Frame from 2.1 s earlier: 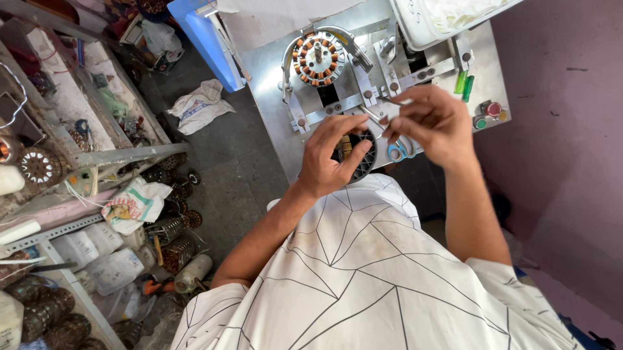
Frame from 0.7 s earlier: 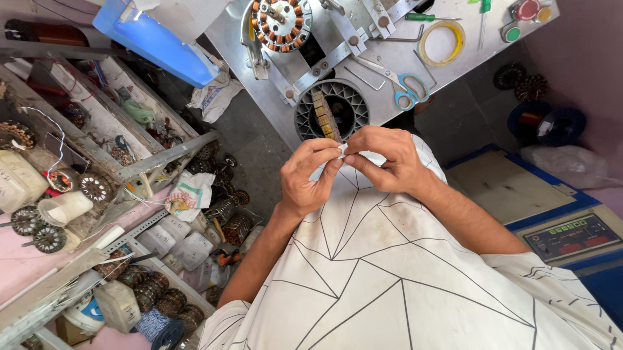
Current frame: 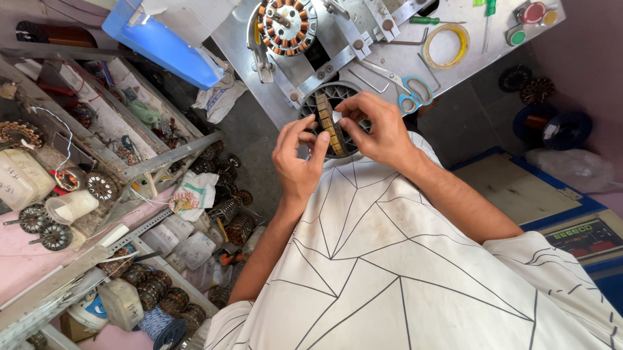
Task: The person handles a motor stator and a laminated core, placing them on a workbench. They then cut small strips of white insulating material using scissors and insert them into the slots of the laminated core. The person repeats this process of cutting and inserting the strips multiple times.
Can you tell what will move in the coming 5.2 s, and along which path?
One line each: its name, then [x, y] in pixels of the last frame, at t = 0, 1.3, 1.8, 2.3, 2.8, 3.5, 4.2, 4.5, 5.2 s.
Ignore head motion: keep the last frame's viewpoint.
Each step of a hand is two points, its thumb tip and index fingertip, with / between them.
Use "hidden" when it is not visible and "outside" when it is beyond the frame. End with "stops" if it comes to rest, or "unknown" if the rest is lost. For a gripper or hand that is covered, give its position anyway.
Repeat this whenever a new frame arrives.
slotted laminated core: [328, 124] [333, 123] [327, 125] [317, 135] [311, 140] [272, 144] stops
blue-handled scissors: [397, 82] [397, 82] [397, 82] [397, 82] [397, 82] [397, 82] [437, 78] [405, 86] [404, 191]
small white insulating strip: [337, 117] [334, 122] [344, 119] [354, 116] [353, 113] [364, 139] [348, 134] [354, 127] [343, 125]
left hand: [325, 135]/[317, 120] [325, 125]/[327, 118] [327, 122]/[327, 120] [328, 125]/[322, 110] [336, 121]/[332, 101] [365, 144]/[365, 134] [349, 139]/[348, 129] [355, 133]/[354, 121] [342, 133]/[335, 119]
right hand: [343, 122]/[341, 109] [348, 116]/[348, 112] [344, 121]/[345, 116] [365, 106]/[365, 106] [362, 106]/[365, 103] [372, 139]/[368, 134] [440, 95]/[446, 79] [414, 110]/[421, 92] [406, 255]/[398, 220]

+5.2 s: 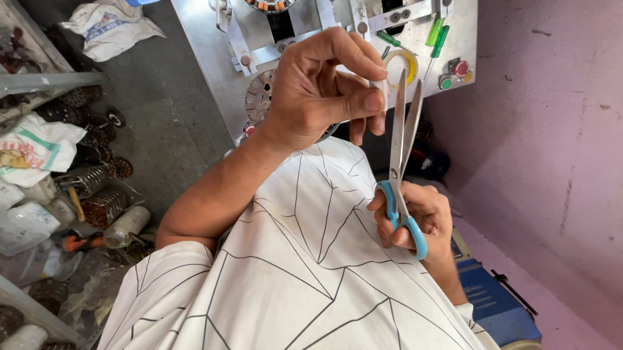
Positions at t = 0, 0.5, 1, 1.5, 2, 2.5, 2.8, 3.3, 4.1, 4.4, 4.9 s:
blue-handled scissors: [397, 175] [382, 169] [378, 166] [380, 166] [383, 167] [381, 166] [406, 156] [419, 136] [442, 126] [438, 130] [447, 122]
small white insulating strip: [380, 89] [372, 83] [365, 79] [367, 79] [365, 80] [359, 82] [354, 85] [366, 100] [384, 145] [382, 148] [390, 136]
left hand: [376, 98]/[372, 81] [372, 89]/[361, 75] [364, 86]/[353, 74] [366, 84]/[356, 76] [364, 87]/[355, 76] [361, 90]/[352, 78] [363, 103]/[371, 80] [372, 110]/[376, 97] [392, 153]/[383, 143] [365, 140]/[369, 143] [389, 140]/[382, 133]
right hand: [395, 237]/[372, 205] [369, 229]/[365, 201] [369, 225]/[364, 200] [370, 224]/[364, 199] [377, 224]/[373, 201] [376, 223]/[374, 205] [407, 214]/[390, 187] [406, 188]/[396, 162] [387, 153]/[409, 137] [385, 152]/[406, 138] [384, 145]/[409, 131]

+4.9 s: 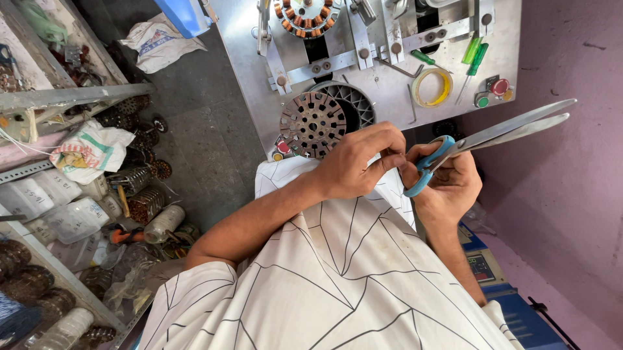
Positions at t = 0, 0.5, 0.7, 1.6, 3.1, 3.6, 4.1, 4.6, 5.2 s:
blue-handled scissors: [463, 145] [489, 139] [484, 134] [490, 107] [452, 133] [391, 186] [386, 179] stops
small white insulating strip: [405, 157] [417, 151] [414, 150] [416, 128] [384, 145] [368, 117] [362, 110] [360, 105] [358, 104]
left hand: [403, 160]/[396, 154] [318, 50]/[290, 37] [322, 45]/[286, 33] [335, 23]/[276, 6] [388, 148]/[389, 146] [366, 122]/[364, 109] [363, 116]/[359, 104] [360, 113]/[357, 101] [358, 113]/[357, 100]
right hand: [399, 164]/[425, 152] [420, 159]/[443, 147] [420, 157]/[444, 145] [421, 137]/[444, 124] [394, 170]/[410, 150] [391, 240]/[382, 213] [381, 233]/[375, 207] [378, 229]/[373, 205] [378, 228]/[374, 204]

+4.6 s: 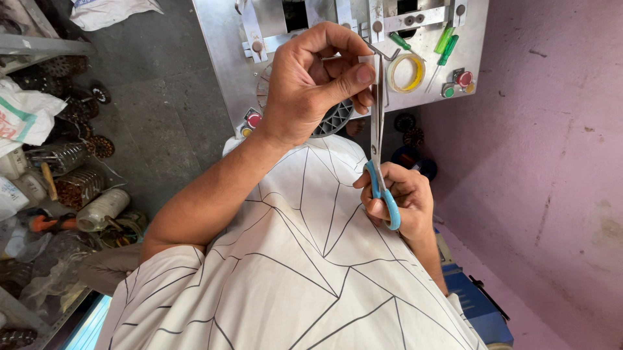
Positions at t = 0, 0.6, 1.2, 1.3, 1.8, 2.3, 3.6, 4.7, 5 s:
blue-handled scissors: [377, 152] [376, 150] [377, 151] [377, 151] [376, 153] [392, 108] [383, 184] [402, 104] [384, 85]
small white insulating strip: [368, 64] [366, 63] [367, 64] [367, 65] [367, 68] [365, 81] [378, 80] [388, 104] [389, 119]
left hand: [368, 73]/[364, 61] [366, 72]/[364, 60] [367, 73]/[365, 60] [367, 72]/[366, 60] [367, 75]/[366, 62] [362, 87]/[364, 73] [367, 87]/[373, 69] [379, 98]/[383, 90] [383, 117]/[386, 109]
right hand: [370, 205]/[362, 183] [370, 205]/[363, 182] [373, 205]/[365, 185] [373, 206]/[366, 186] [371, 206]/[367, 189] [377, 132]/[389, 132] [411, 247]/[372, 222] [399, 126]/[413, 114] [383, 109]/[390, 101]

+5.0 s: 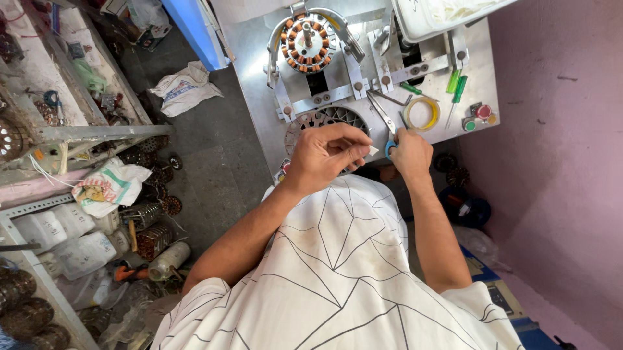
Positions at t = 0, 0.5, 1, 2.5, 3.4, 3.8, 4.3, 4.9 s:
small white insulating strip: [373, 150] [378, 149] hidden [372, 157] [378, 158] [381, 158] [377, 159] [367, 163]
left hand: [366, 148]/[369, 142] [368, 150]/[372, 146] [371, 156]/[368, 147] [371, 162]/[370, 153] [367, 157]/[367, 152] [373, 158]/[372, 154] [371, 158]/[370, 151] [357, 167]/[358, 166]
right hand: [392, 147]/[397, 139] [383, 149]/[383, 144] [382, 152]/[384, 148] [380, 159]/[384, 154] [382, 154]/[384, 149] [382, 160]/[389, 155] [383, 162]/[386, 155] [366, 166]/[373, 155]

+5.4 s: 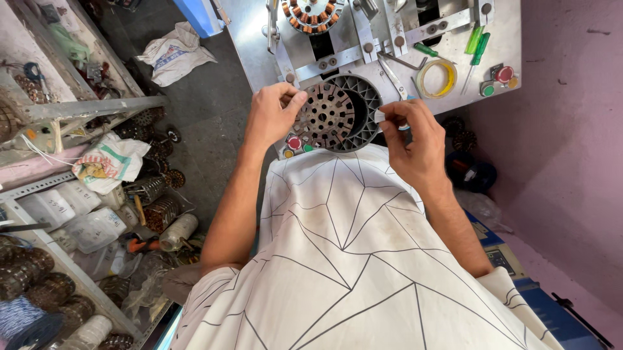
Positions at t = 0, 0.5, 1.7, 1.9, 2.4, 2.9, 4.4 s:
slotted laminated core: [323, 116] [351, 102] [350, 99] [353, 99] [354, 99] [351, 100] [353, 105]
small white insulating strip: [379, 116] [356, 107] hidden hidden [360, 105] hidden hidden
left hand: [307, 91]/[300, 93] [351, 98]/[344, 98] [344, 98]/[342, 98] [346, 98]/[345, 100] [342, 104]/[346, 99] [345, 106]/[346, 98] [341, 112]/[345, 110]
right hand: [382, 121]/[386, 109] [360, 113]/[363, 102] [361, 106]/[362, 102] [362, 104]/[364, 100] [363, 108]/[365, 99] [365, 108]/[366, 103] [361, 114]/[361, 110]

